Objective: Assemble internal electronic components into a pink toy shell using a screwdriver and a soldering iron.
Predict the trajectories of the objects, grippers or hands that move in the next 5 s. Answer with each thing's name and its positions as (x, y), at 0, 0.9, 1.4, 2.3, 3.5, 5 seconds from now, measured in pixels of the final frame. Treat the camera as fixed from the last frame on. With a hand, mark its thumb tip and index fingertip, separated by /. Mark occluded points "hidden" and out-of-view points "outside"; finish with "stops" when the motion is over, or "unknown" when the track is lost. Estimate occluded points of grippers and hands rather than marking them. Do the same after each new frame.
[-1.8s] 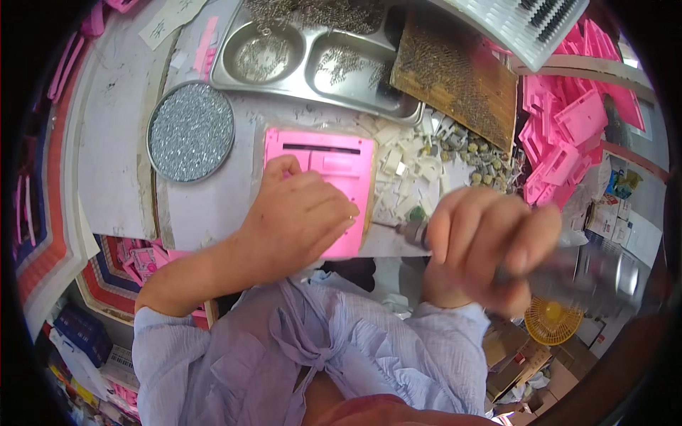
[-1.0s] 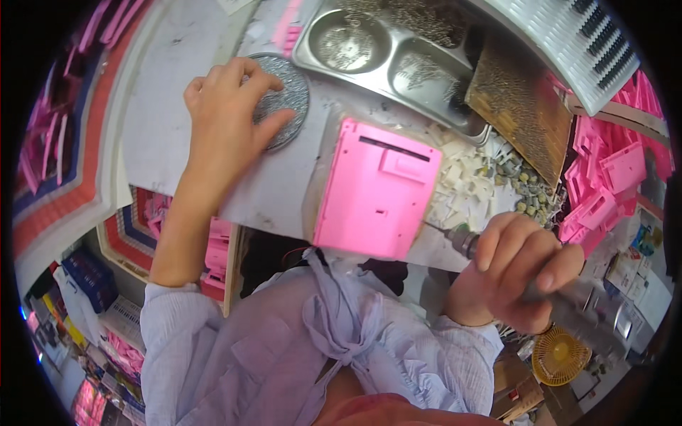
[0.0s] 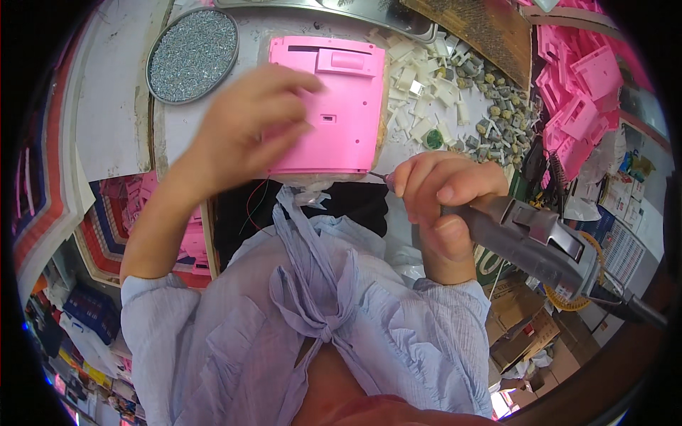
gray electric screwdriver: (508, 234) (481, 221) (503, 149) (566, 59) outside (335, 117)
left hand: (294, 124)/(290, 119) (334, 145)/(327, 139) (332, 144)/(332, 136) (326, 144)/(325, 139) (297, 142)/(273, 151) (196, 71)/(185, 66)
right hand: (435, 236)/(448, 197) (381, 205)/(401, 181) (390, 136)/(416, 121) (551, 98)/(525, 28) (257, 0)/outside (229, 165)/(251, 121)

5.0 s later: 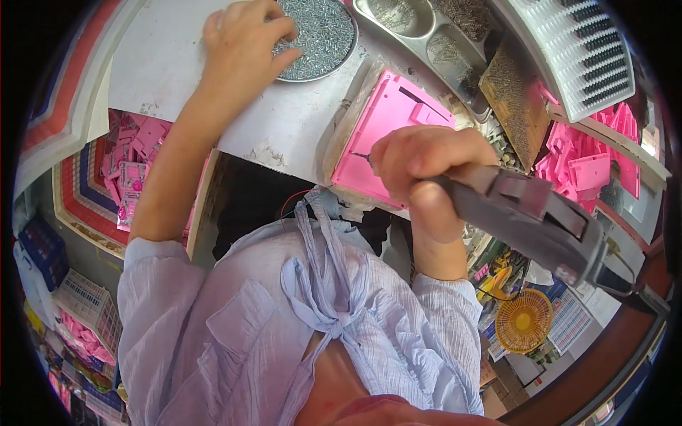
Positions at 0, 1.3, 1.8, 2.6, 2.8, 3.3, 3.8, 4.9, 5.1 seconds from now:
gray electric screwdriver: (503, 209) (454, 264) (544, 260) (524, 243) (530, 253) (572, 251) (579, 187) hidden hidden
closed pink toy shell: (390, 133) (390, 133) (390, 133) (390, 133) (393, 140) (147, 183) hidden hidden hidden
left hand: (294, 53)/(286, 41) (344, 169)/(377, 151) (367, 164)/(394, 150) (384, 167)/(408, 159) (407, 141)/(425, 125) (140, 205)/(141, 206) unknown
right hand: (408, 192)/(419, 163) (368, 240)/(386, 221) (501, 249)/(506, 207) (484, 204)/(483, 200) (496, 217)/(495, 204) (550, 230)/(554, 210) (551, 160)/(552, 144) (444, 146)/(417, 132) (428, 150)/(420, 161)

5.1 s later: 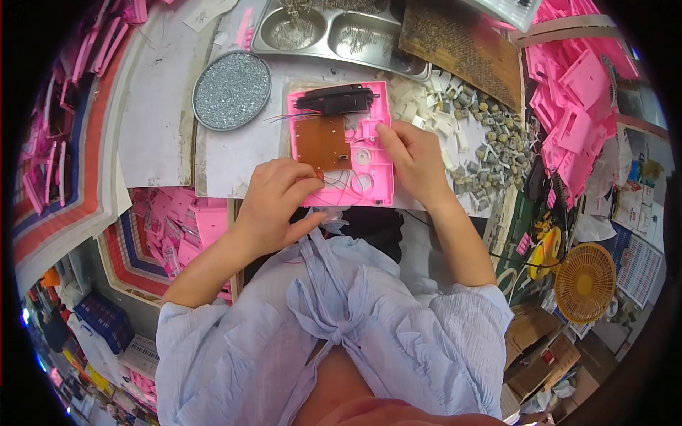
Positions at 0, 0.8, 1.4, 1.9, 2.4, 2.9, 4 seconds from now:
left hand: (316, 213)/(318, 187) (308, 199)/(315, 179) (309, 198)/(316, 178) (311, 200)/(317, 179) (326, 212)/(341, 191) (290, 216)/(287, 207) (303, 205)/(301, 196)
right hand: (377, 130)/(383, 145) (354, 126)/(358, 120) (355, 127)/(361, 131) (361, 146)/(355, 129) (367, 164)/(356, 145) (316, 207)/(304, 187) (341, 201)/(337, 186)

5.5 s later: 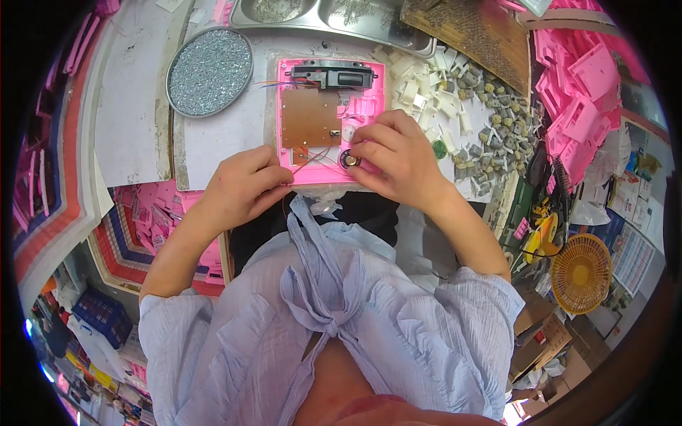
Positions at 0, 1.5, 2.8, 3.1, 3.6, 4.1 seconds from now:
white plastic piece: hidden (461, 112) (455, 161) (460, 157) (451, 157) (377, 133)
left hand: (283, 191)/(286, 178) (380, 4)/outside (358, 122)/(352, 115) (362, 123)/(358, 116) (365, 132)/(361, 125) (334, 124)/(332, 115)
right hand: (357, 165)/(360, 154) (450, 118)/(461, 104) (455, 174)/(450, 152) (460, 169)/(456, 148) (448, 173)/(450, 149) (388, 148)/(388, 129)

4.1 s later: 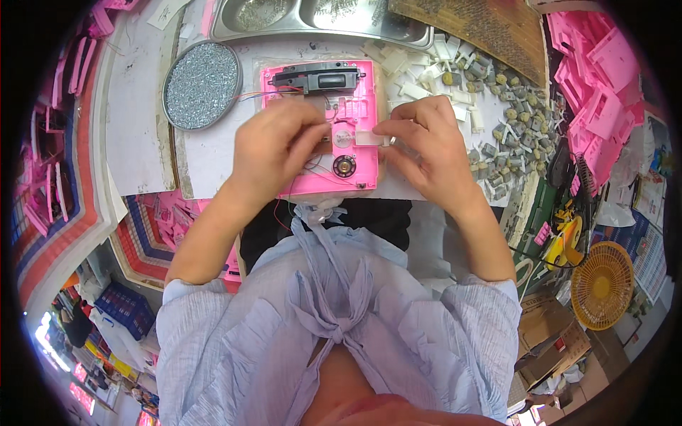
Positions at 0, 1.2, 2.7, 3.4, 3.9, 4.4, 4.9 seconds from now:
white plastic piece: (369, 138) (353, 141) hidden (356, 141) stops
small gray motor: hidden hidden (429, 152) (483, 161) (480, 162) (471, 154) (448, 148)
left hand: (325, 130)/(321, 121) (318, 157)/(313, 149) (410, 144)/(402, 144) (457, 35)/(463, 35) (459, 34)/(453, 27) (490, 38)/(491, 24) (351, 182)/(365, 176)
right hand: (386, 152)/(383, 132) (375, 154)/(367, 135) (421, 167)/(432, 131) (461, 171)/(488, 143) (457, 174)/(486, 145) (466, 169)/(474, 141) (451, 157)/(448, 134)

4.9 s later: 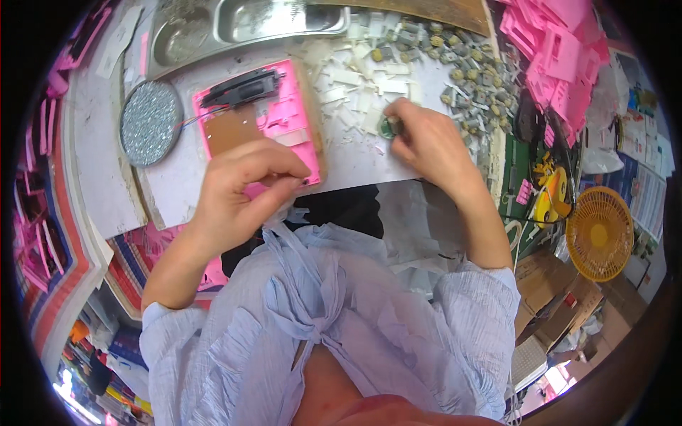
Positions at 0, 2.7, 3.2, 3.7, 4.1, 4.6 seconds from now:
small gray motor: (394, 125) (283, 167) (285, 168) (291, 155) (290, 111) (294, 108)
left hand: (289, 181)/(300, 171) (275, 179)/(265, 168) (276, 177)/(270, 167) (256, 168)/(237, 145) (231, 147)/(223, 137) (231, 151)/(225, 144)
right hand: (400, 132)/(391, 110) (309, 179)/(288, 160) (310, 180)/(290, 166) (311, 159)/(293, 143) (303, 118)/(296, 98) (304, 115)/(299, 97)

